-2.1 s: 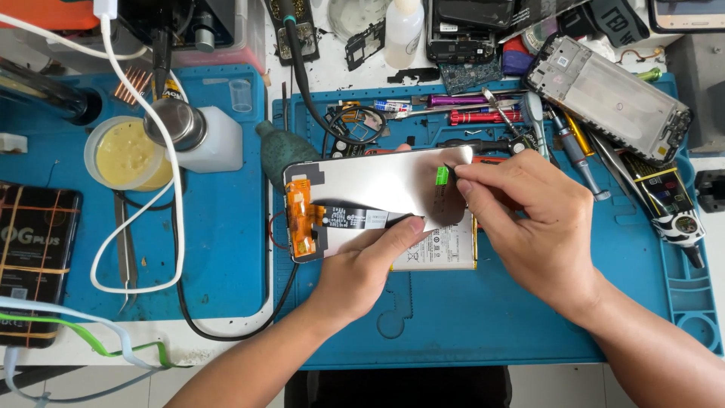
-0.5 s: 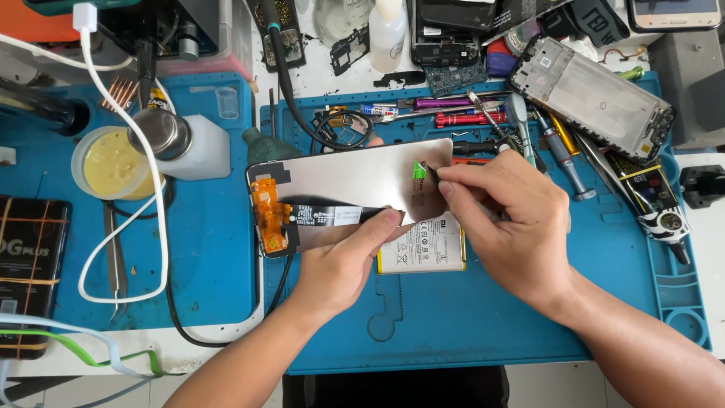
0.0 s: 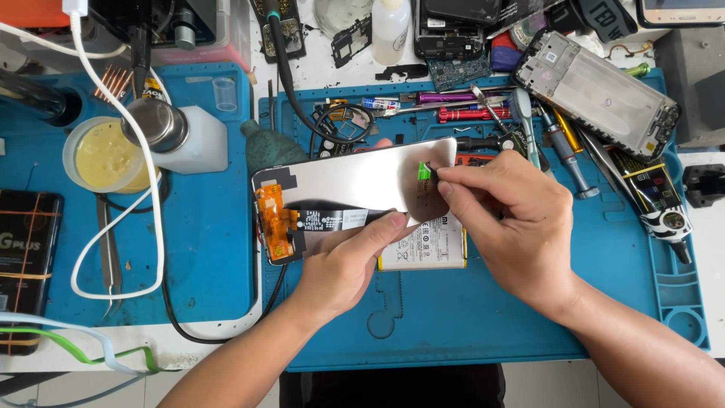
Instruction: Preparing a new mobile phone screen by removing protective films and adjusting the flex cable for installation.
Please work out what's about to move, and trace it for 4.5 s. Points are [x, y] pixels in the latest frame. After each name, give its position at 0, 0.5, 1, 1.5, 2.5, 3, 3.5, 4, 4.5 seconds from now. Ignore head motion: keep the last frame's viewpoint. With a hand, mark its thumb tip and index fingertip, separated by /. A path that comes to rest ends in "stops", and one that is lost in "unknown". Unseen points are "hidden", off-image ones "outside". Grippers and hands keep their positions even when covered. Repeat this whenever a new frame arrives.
small green sticker: [424, 172] [424, 176] [428, 183] [426, 192] [428, 188] [425, 197] [421, 205] [424, 215] [425, 208]
scalpel with pale flat handle: [485, 197] [484, 202] [484, 205] [483, 207] [487, 208] [481, 214] [482, 219] [488, 226] [490, 223]
left hand: [397, 210]/[388, 148] [395, 223]/[422, 218] [398, 223]/[419, 219] [397, 225]/[410, 234] [397, 223]/[413, 222] [400, 227]/[404, 224] [396, 226]/[402, 205] [397, 227]/[406, 205] [398, 224]/[409, 210]
right hand: [447, 184]/[442, 170] [443, 187]/[440, 178] [446, 188]/[442, 180] [445, 194]/[439, 187] [447, 193]/[443, 184] [445, 200]/[438, 194] [443, 208]/[435, 199] [445, 218]/[434, 210] [451, 213]/[441, 203]

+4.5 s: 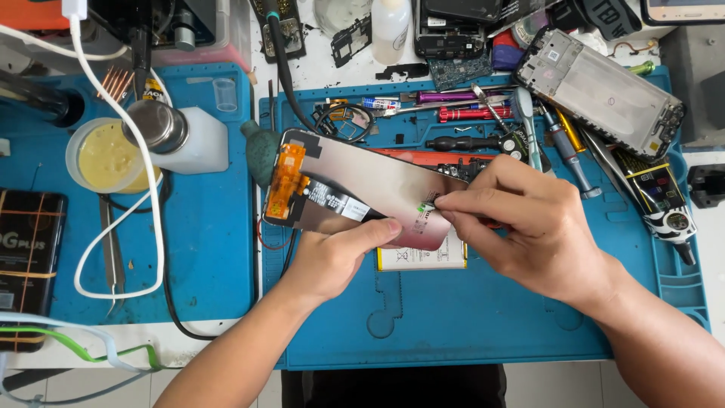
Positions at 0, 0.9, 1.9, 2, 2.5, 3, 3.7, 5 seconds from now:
small green sticker: [424, 207] [414, 272] [498, 167] [499, 165] [508, 147] [522, 151] [544, 156] hidden
scalpel with pale flat handle: [489, 222] [476, 264] [561, 182] [563, 181] [566, 166] [557, 175] [616, 136] [686, 114]
left hand: [397, 223]/[409, 209] [392, 218]/[398, 170] [388, 221]/[400, 177] [389, 222]/[399, 184] [388, 221]/[398, 180] [376, 211]/[388, 155] [374, 216]/[377, 187] [380, 217]/[381, 150]
right hand: [450, 212]/[440, 203] [438, 267]/[424, 269] [505, 178]/[498, 169] [506, 176]/[498, 171] [527, 160]/[515, 155] [492, 188]/[478, 181] [536, 159]/[552, 133] [574, 142]/[648, 25]

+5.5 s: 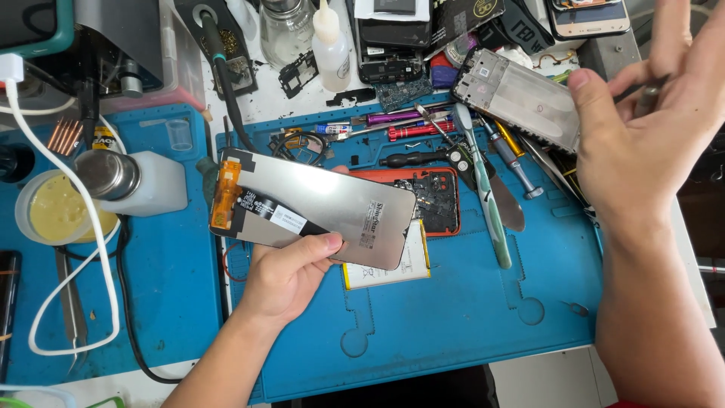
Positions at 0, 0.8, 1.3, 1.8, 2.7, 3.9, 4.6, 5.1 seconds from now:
phone screen with silver back and orange flex cable: [312, 209] [325, 213] [325, 213] [326, 218] [291, 193] [299, 190] stops
scalpel with pale flat handle: [647, 100] [456, 210] [467, 222] [460, 244] [446, 222] [472, 225] [476, 225] [478, 221]
left hand: [334, 235]/[329, 171] [346, 245]/[350, 194] [342, 243]/[349, 215] [338, 248]/[349, 203] [341, 237]/[321, 147] [351, 242]/[336, 153] stops
right hand: [576, 68]/outside [427, 222]/[408, 192] [430, 214]/[419, 217] [446, 213]/[418, 230] [437, 239]/[398, 187] [414, 235]/[402, 224] stops

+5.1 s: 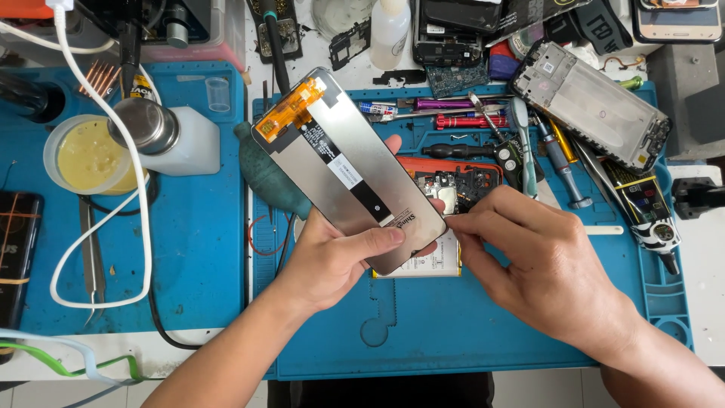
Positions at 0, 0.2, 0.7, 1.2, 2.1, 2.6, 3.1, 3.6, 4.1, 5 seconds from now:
scalpel with pale flat handle: [537, 228] [537, 227] [535, 224] [536, 228] [509, 245] [505, 251] [499, 253] [496, 244] stops
right hand: [460, 233]/[450, 223] [463, 236]/[451, 227] [460, 236]/[454, 233] [497, 225]/[484, 223] [464, 240]/[454, 232] [461, 240]/[454, 231] stops

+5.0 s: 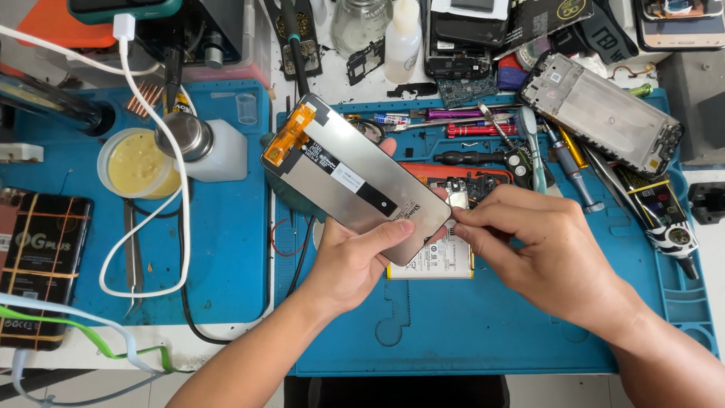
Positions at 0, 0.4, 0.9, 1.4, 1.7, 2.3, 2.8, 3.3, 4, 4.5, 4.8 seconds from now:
phone screen with silver back and orange flex cable: [357, 181] [355, 181] [358, 183] [359, 184] [358, 185] [363, 193] [376, 183] [394, 211] [434, 256] [437, 268] [437, 270]
scalpel with pale flat handle: [503, 236] [503, 242] hidden hidden hidden [554, 182] [553, 241] [507, 243] [566, 222] [562, 235] [561, 235]
left hand: [411, 221]/[389, 141] [411, 220]/[389, 143] [411, 220]/[389, 146] [413, 222]/[390, 147] [411, 227]/[390, 145] [419, 251]/[399, 155] [453, 258]/[443, 154] [341, 201]/[461, 189] [398, 214]/[488, 262] [389, 236]/[452, 218] [384, 234]/[424, 202]
right hand: [460, 231]/[456, 225] [457, 239]/[449, 221] [461, 242]/[450, 221] [462, 247]/[450, 221] [469, 247]/[456, 228] [506, 176]/[513, 180] [490, 248]/[473, 218] [455, 253]/[451, 254] [559, 186]/[527, 157] [537, 222]/[512, 200] [530, 221]/[510, 211]

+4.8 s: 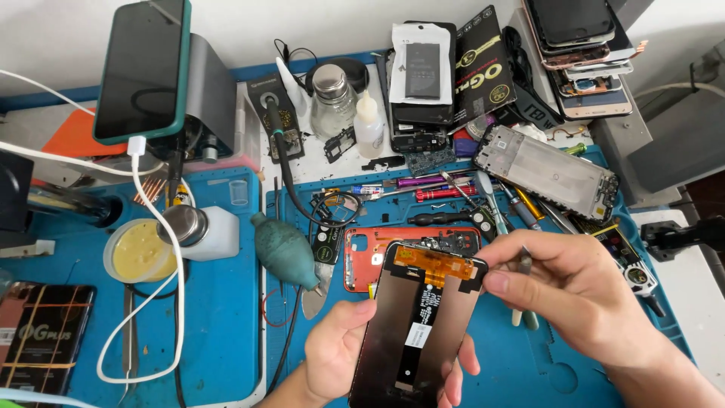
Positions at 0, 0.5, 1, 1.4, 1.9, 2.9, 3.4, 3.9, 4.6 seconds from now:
phone screen with silver back and orange flex cable: [417, 329] [417, 331] [413, 326] [416, 325] [414, 319] [415, 319] [412, 320] [411, 316] [409, 313]
scalpel with pale flat handle: [521, 287] [520, 286] [515, 288] [515, 281] [510, 267] [563, 221] [567, 221] [561, 223] [554, 222]
left hand: [366, 298]/[401, 263] [367, 297]/[387, 264] [370, 288]/[402, 271] [374, 292]/[426, 284] [378, 288]/[462, 313] [382, 287]/[463, 306] [377, 286]/[439, 293] [378, 281]/[459, 296] [376, 278]/[455, 292]
right hand: [492, 275]/[475, 267] [497, 262]/[482, 279] [499, 268]/[470, 275] [489, 271]/[478, 270] [522, 247]/[467, 230] [501, 258]/[488, 243] [503, 257]/[481, 243] [504, 245]/[482, 235] [489, 246]/[476, 234]

